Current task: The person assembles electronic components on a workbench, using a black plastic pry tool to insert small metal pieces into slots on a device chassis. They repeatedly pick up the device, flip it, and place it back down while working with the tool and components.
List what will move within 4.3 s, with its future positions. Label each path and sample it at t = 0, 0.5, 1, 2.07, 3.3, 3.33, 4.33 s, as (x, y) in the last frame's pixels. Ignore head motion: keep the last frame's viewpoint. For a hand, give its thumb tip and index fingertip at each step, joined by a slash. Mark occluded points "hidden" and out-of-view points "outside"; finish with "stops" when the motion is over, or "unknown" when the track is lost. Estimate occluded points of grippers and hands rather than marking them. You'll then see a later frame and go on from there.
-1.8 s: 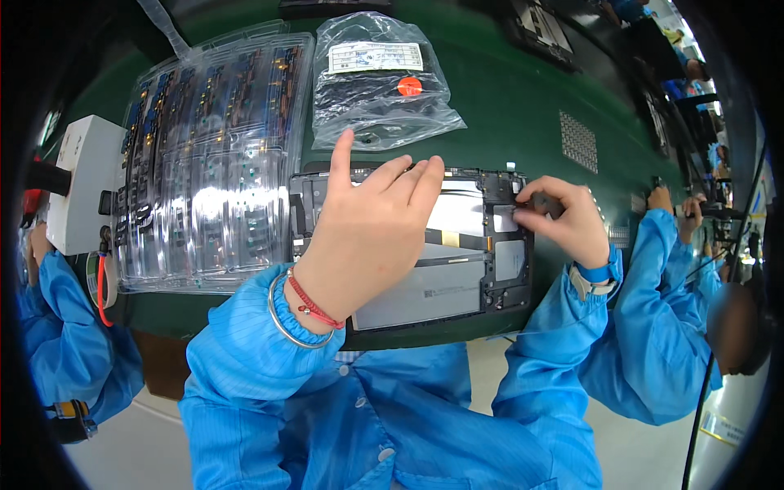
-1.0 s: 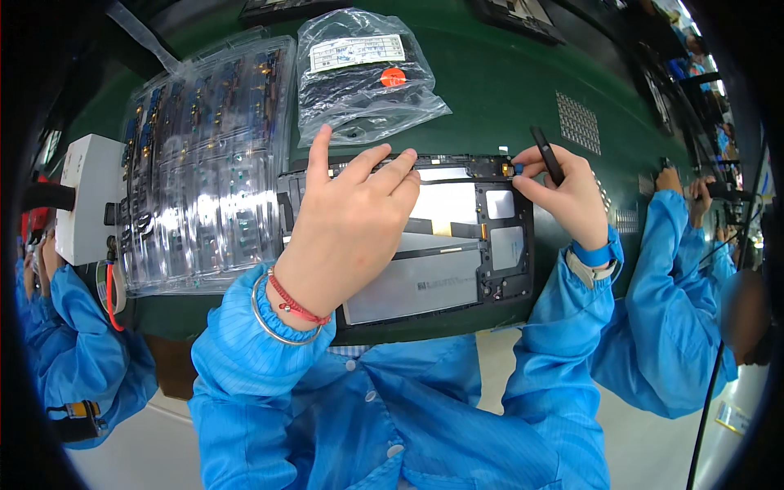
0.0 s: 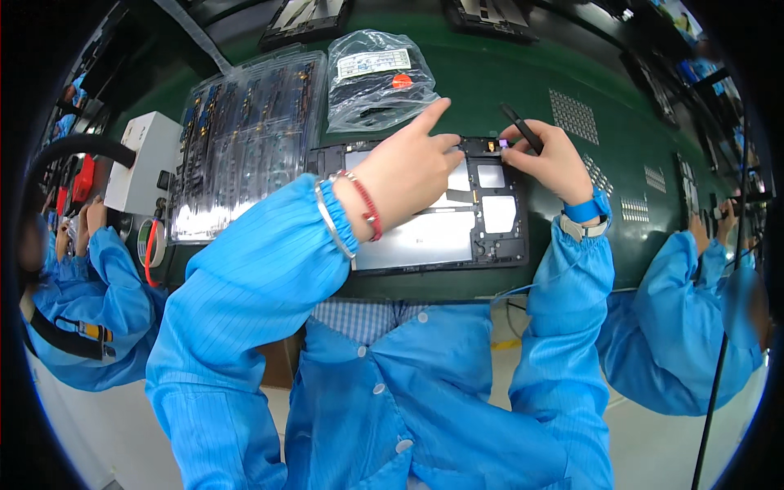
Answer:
tablet chassis with black screen: (423, 208) (410, 206) (411, 228) (459, 237) (410, 201) (410, 203) (488, 121)
black tweezer-like pry tool: (523, 130) (454, 165) (445, 185) hidden (437, 177) (440, 180) hidden
left hand: (424, 177)/(432, 171) (398, 333)/(427, 305) (381, 309)/(402, 286) (442, 324)/(504, 291) (369, 328)/(389, 294) (352, 328)/(365, 289) (398, 210)/(372, 153)
right hand: (504, 151)/(508, 137) (473, 158)/(435, 135) (457, 174)/(430, 161) (473, 182)/(475, 113) (463, 172)/(433, 138) (466, 171)/(433, 139) (602, 164)/(593, 167)

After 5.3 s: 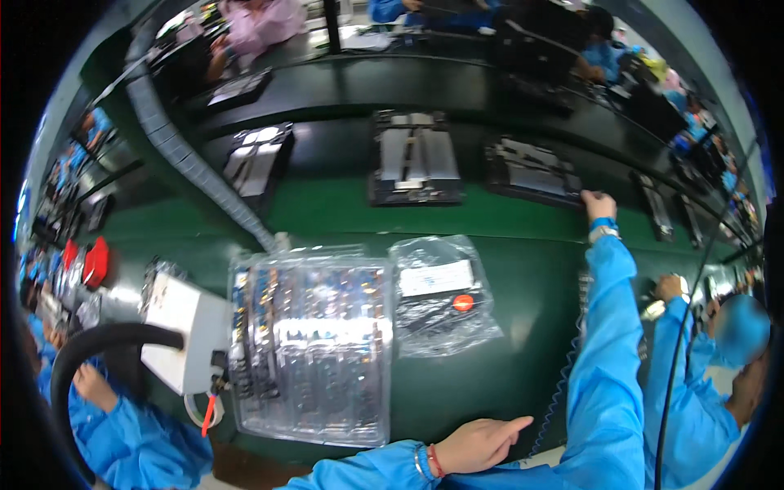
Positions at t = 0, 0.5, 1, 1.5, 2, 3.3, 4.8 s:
tablet chassis with black screen: (534, 171) (417, 226) stops
tablet chassis with black screen: (414, 157) (406, 152) (423, 116) (579, 310) (485, 425) (467, 417) (467, 417)
left hand: (509, 442)/(532, 417) (516, 446)/(539, 423) (509, 448)/(540, 430) (512, 470)/(516, 473) outside (461, 365)/(438, 349) (463, 377)/(441, 350)
right hand: (587, 184)/(594, 190) (434, 211)/(419, 177) (468, 133)/(468, 111) (613, 372)/(661, 367) (432, 456)/(418, 453) (450, 328)/(448, 310) (456, 323)/(451, 308)

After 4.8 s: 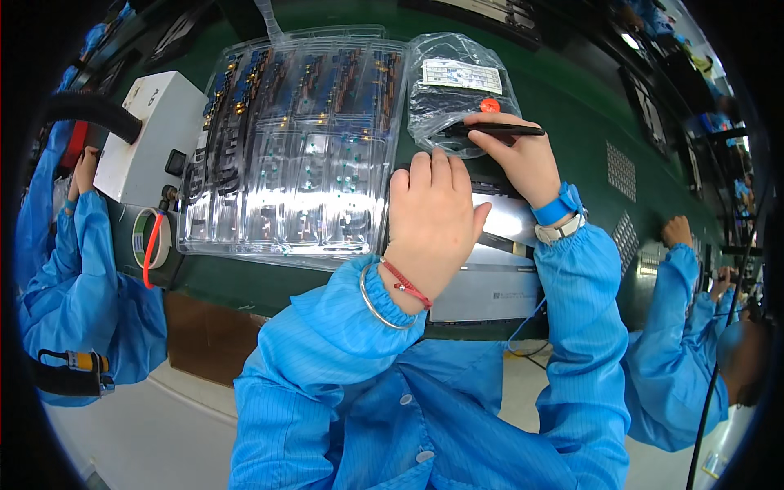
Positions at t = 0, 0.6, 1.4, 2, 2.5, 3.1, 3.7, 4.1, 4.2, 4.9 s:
black tweezer-like pry tool: (502, 130) (541, 150) (184, 330) (191, 355) (598, 230) (561, 210) (562, 194) (559, 192) (558, 194) (567, 198)
left hand: (477, 205)/(455, 162) (476, 204)/(454, 161) (165, 361)/(164, 341) (171, 368)/(166, 345) (385, 323)/(401, 294) (469, 243)/(487, 213) (469, 219)/(485, 201) (464, 204)/(481, 197) (464, 207)/(482, 198) (482, 224)/(497, 185)
right hand: (474, 138)/(469, 122) (512, 158)/(504, 143) (168, 344)/(166, 344) (174, 368)/(170, 365) (556, 235)/(552, 215) (529, 212)/(526, 193) (526, 195)/(522, 182) (525, 194)/(519, 183) (524, 197)/(519, 187) (528, 201)/(526, 185)

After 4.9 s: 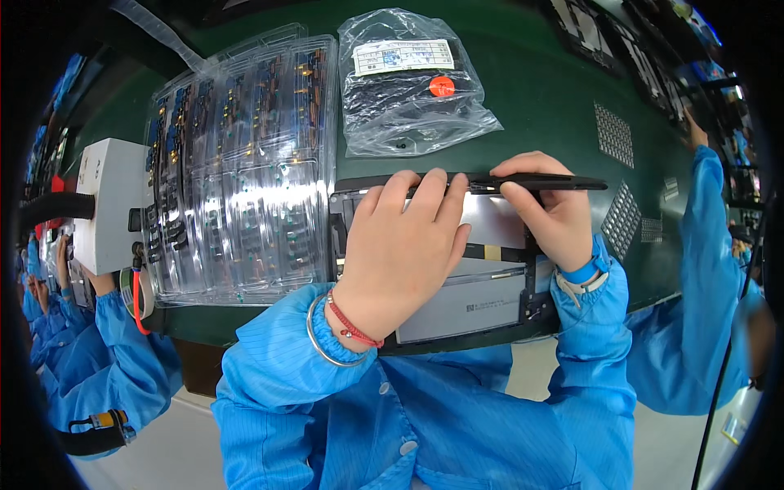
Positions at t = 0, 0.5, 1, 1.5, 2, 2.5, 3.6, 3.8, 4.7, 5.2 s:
black tweezer-like pry tool: (546, 183) (544, 185) (594, 330) (566, 382) (470, 344) (478, 373) (434, 377) (443, 381) (481, 415) (512, 398)
black flex cable with small circuit board: hidden hidden hidden hidden (387, 388) (426, 314) (360, 337) (373, 342) (404, 347) (440, 361)
left hand: (448, 226)/(459, 180) (443, 220)/(449, 184) (212, 213)/(208, 191) (162, 149)/(164, 136) (374, 428)/(386, 438) (413, 364)/(416, 355) (237, 371)/(229, 360) (325, 353)/(301, 326) (388, 345)/(383, 341) (243, 268)/(240, 260)
right hand: (500, 191)/(496, 173) (501, 191)/(496, 176) (576, 294)/(568, 294) (545, 347)/(533, 352) (422, 379)/(377, 364) (422, 362)/(415, 339) (387, 386)/(369, 362) (394, 386)/(379, 367) (404, 373)/(413, 365) (438, 362)/(444, 358)

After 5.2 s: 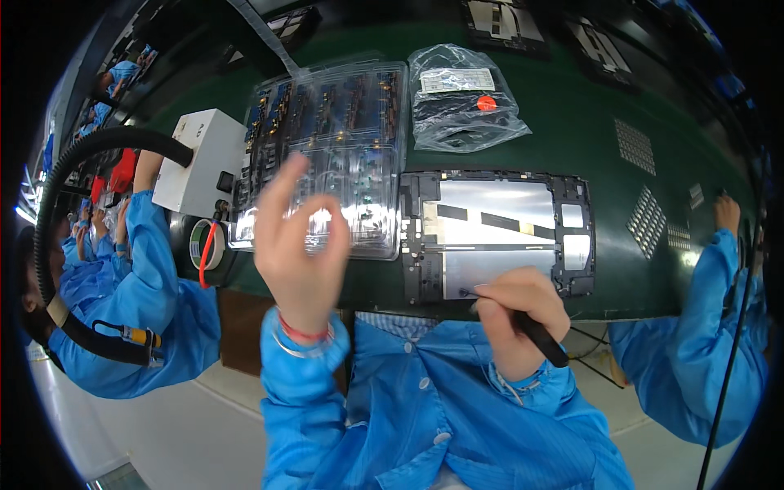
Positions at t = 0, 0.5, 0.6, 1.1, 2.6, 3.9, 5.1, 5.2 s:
black tweezer-like pry tool: (538, 337) (568, 329) (594, 326) (530, 201) (630, 210) (610, 211) (614, 225) (582, 219)
black flex cable with small circuit board: (475, 294) (510, 287) (528, 281) (507, 173) (547, 182) stops
left hand: (327, 208)/(328, 199) (309, 183)/(311, 169) (313, 178)/(316, 158) (485, 186)/(478, 129) (474, 201)/(504, 183) (487, 210)/(511, 191) (495, 315)/(526, 262) (487, 369)/(525, 318)
right hand: (474, 301)/(478, 285) (511, 292)/(518, 280) (543, 289)/(548, 277) (534, 182)/(527, 165) (595, 193)/(591, 179) (581, 198)/(586, 182) (601, 206)/(593, 180) (581, 213)/(561, 181)

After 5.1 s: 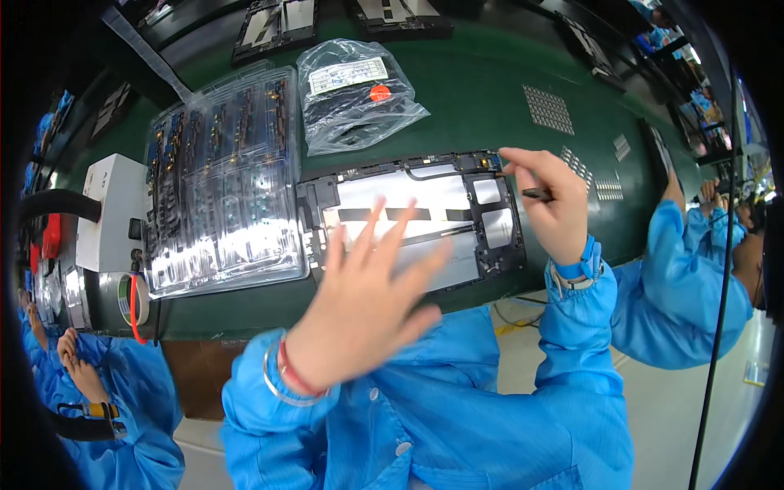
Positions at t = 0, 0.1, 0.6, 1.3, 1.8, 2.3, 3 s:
tablet chassis with black screen: (414, 230) (410, 235) (405, 239) (592, 234) (472, 222) (605, 255) (414, 230)
black tweezer-like pry tool: (537, 194) (499, 194) (431, 199) hidden hidden hidden (444, 207)
left hand: (423, 315)/(444, 254) (428, 375)/(455, 314) (384, 331)/(412, 307) (522, 327)/(532, 230) (479, 311)/(523, 275) (521, 320)/(544, 261) (370, 361)/(358, 323)
right hand: (519, 177)/(504, 151) (498, 188)/(469, 159) (441, 191)/(414, 174) (547, 140)/(541, 82) (539, 135)/(546, 78) (556, 141)/(542, 88) (476, 201)/(440, 151)

